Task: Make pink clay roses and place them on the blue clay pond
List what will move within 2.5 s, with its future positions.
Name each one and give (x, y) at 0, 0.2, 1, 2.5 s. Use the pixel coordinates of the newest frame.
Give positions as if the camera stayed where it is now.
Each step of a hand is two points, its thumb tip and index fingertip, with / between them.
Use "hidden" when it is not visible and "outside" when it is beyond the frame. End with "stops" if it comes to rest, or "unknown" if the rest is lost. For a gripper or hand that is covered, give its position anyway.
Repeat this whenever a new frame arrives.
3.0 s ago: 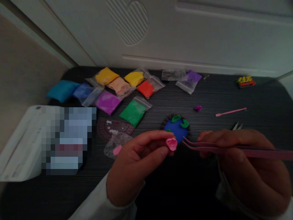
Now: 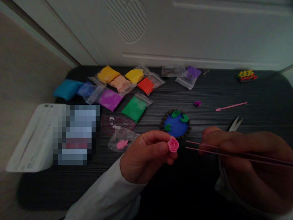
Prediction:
pink clay rose: (173, 145) (176, 146) (179, 146) (180, 151)
pink curved tweezers: (240, 155) (238, 159) (219, 165) (238, 147)
left hand: (172, 146)/(173, 143) (174, 147)/(174, 143) (174, 144)/(177, 143) (175, 146)/(179, 145)
right hand: (227, 168)/(232, 148) (226, 173)/(223, 151) (216, 167)/(204, 168) (220, 152)/(220, 137)

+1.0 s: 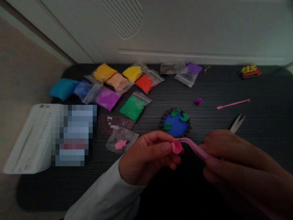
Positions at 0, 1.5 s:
pink clay rose: (177, 147) (179, 153)
pink curved tweezers: (220, 169) (241, 150)
right hand: (217, 171)/(204, 173) (221, 155)/(222, 140)

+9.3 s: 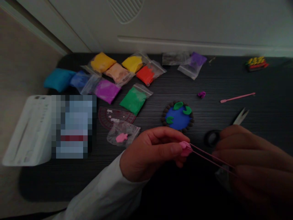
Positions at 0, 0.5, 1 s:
pink curved tweezers: (231, 169) (237, 155) (243, 140)
left hand: (186, 149)/(189, 142) (187, 155)/(195, 145) (186, 153)/(188, 145)

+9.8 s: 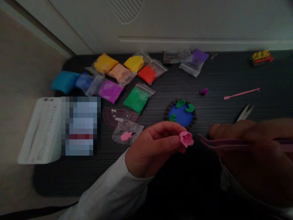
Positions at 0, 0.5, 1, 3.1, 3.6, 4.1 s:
pink clay rose: (186, 139) (189, 143) (191, 145) (187, 140) (191, 141) (190, 144)
left hand: (184, 140)/(186, 133) (186, 142)/(189, 136) (187, 146)/(192, 140) (181, 136)/(186, 132) (184, 141)/(189, 133) (185, 142)/(189, 135)

